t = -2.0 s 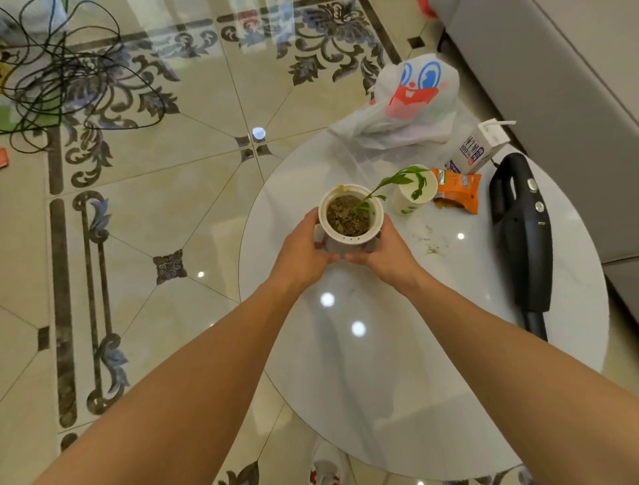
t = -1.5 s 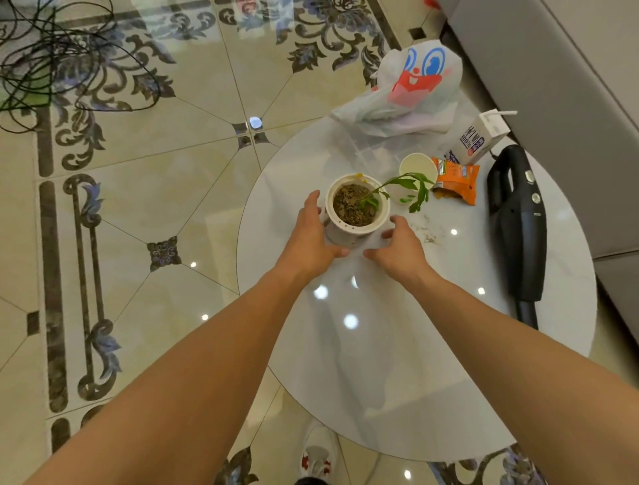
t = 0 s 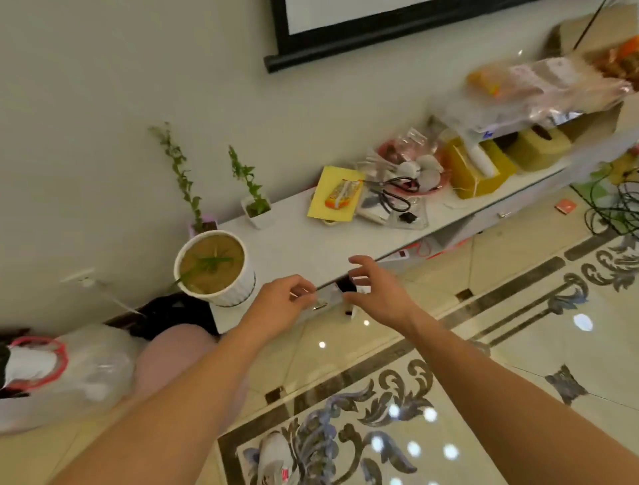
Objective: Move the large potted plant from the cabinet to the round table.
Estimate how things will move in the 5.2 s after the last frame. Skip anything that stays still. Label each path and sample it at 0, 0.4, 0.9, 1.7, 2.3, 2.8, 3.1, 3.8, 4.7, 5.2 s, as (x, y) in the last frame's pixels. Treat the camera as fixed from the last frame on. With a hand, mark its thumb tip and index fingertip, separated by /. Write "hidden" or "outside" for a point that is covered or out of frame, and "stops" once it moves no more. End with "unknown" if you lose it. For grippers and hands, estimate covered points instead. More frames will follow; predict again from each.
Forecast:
large ribbed white potted plant: (215, 268) (215, 268) (217, 266) (233, 272) (370, 290) outside outside outside outside outside
left hand: (316, 296)/(317, 291) (237, 317)/(232, 317) (226, 311)/(222, 285) (232, 321)/(236, 290) (349, 343)/(352, 298) outside outside outside outside outside
right hand: (342, 297)/(348, 261) (256, 295)/(269, 249) (231, 308)/(240, 261) (243, 315)/(259, 268) (363, 341)/(379, 284) outside outside outside outside outside

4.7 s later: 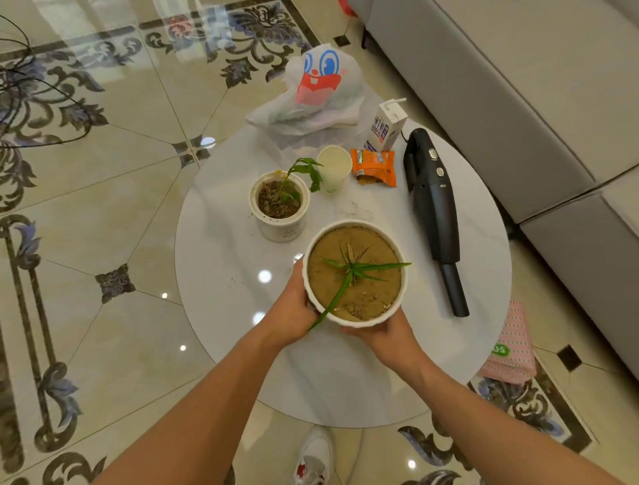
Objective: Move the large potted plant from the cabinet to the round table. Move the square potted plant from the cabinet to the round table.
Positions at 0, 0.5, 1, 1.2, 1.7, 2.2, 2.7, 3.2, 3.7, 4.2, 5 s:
large ribbed white potted plant: (354, 273) (357, 265) (362, 259) (361, 259) (366, 254) stops
left hand: (338, 304)/(326, 252) (343, 309)/(324, 247) (340, 303)/(321, 255) (325, 296)/(317, 244) (320, 306)/(321, 253) (210, 325)/(202, 280) outside unknown
right hand: (341, 334)/(359, 287) (352, 326)/(372, 276) (354, 313)/(371, 269) (349, 325)/(371, 278) (362, 306)/(372, 269) (254, 340)/(255, 336) outside unknown

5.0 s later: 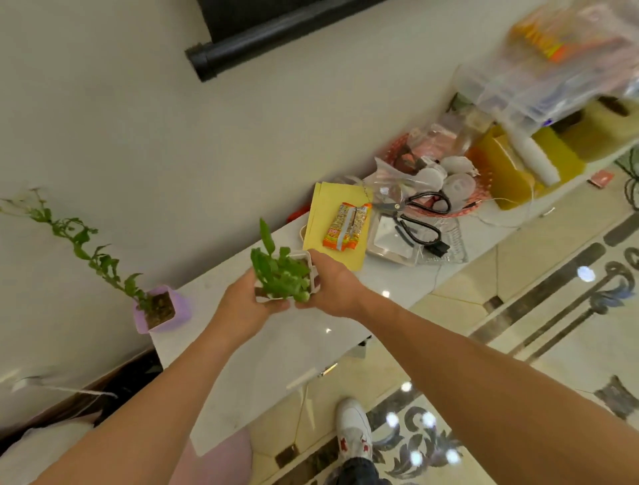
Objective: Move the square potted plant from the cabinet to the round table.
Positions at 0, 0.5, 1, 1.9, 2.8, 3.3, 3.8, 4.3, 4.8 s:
square white potted plant: (287, 278) (540, 404) outside outside outside outside outside outside outside
left hand: (288, 304)/(279, 277) (518, 434)/(534, 396) outside outside outside outside outside outside outside
right hand: (295, 304)/(299, 263) (511, 435)/(522, 366) outside outside outside outside outside outside outside

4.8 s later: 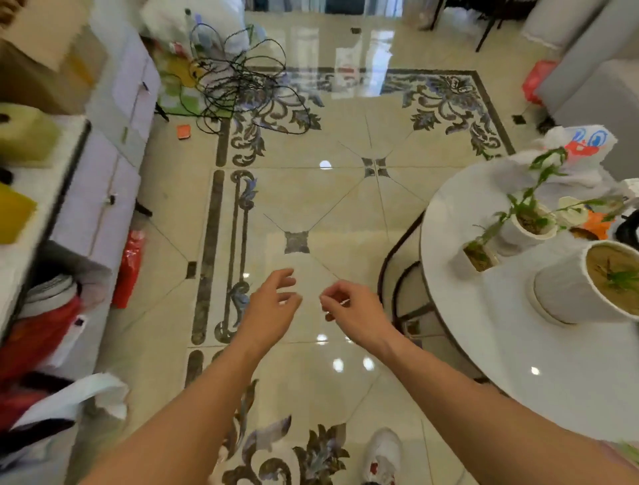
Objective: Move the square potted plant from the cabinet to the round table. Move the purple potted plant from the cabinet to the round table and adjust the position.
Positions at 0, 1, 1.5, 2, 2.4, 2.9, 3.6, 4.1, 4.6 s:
purple potted plant: hidden outside outside outside outside (363, 337) (534, 327) (533, 316) (531, 326)
left hand: (300, 292)/(293, 266) outside outside outside (28, 460)/outside (359, 363)/(359, 311) (521, 341)/(541, 309) (522, 329)/(541, 299) (518, 335)/(544, 307)
right hand: (323, 298)/(320, 303) outside outside outside (19, 463)/(24, 396) (365, 362)/(371, 310) (523, 347)/(545, 309) (523, 328)/(537, 302) (536, 335)/(549, 303)

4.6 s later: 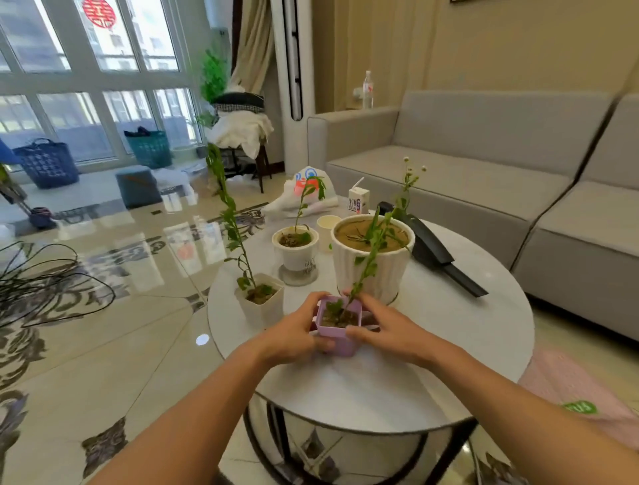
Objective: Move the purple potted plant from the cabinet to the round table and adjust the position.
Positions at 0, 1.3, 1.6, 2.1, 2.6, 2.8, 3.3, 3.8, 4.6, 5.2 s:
left hand: (337, 345)/(337, 298) (342, 347)/(341, 303) (320, 336)/(330, 288) (346, 269)/(331, 238) (340, 328)/(336, 282) (332, 310)/(333, 280) (354, 337)/(344, 285) (331, 334)/(332, 278) (341, 264)/(334, 240) (346, 262)/(338, 233)
right hand: (337, 327)/(340, 292) (337, 312)/(337, 307) (386, 297)/(393, 289) (373, 281)/(403, 246) (357, 333)/(355, 305) (354, 337)/(358, 302) (353, 328)/(361, 300) (383, 308)/(392, 291) (369, 291)/(401, 251) (371, 288)/(401, 246)

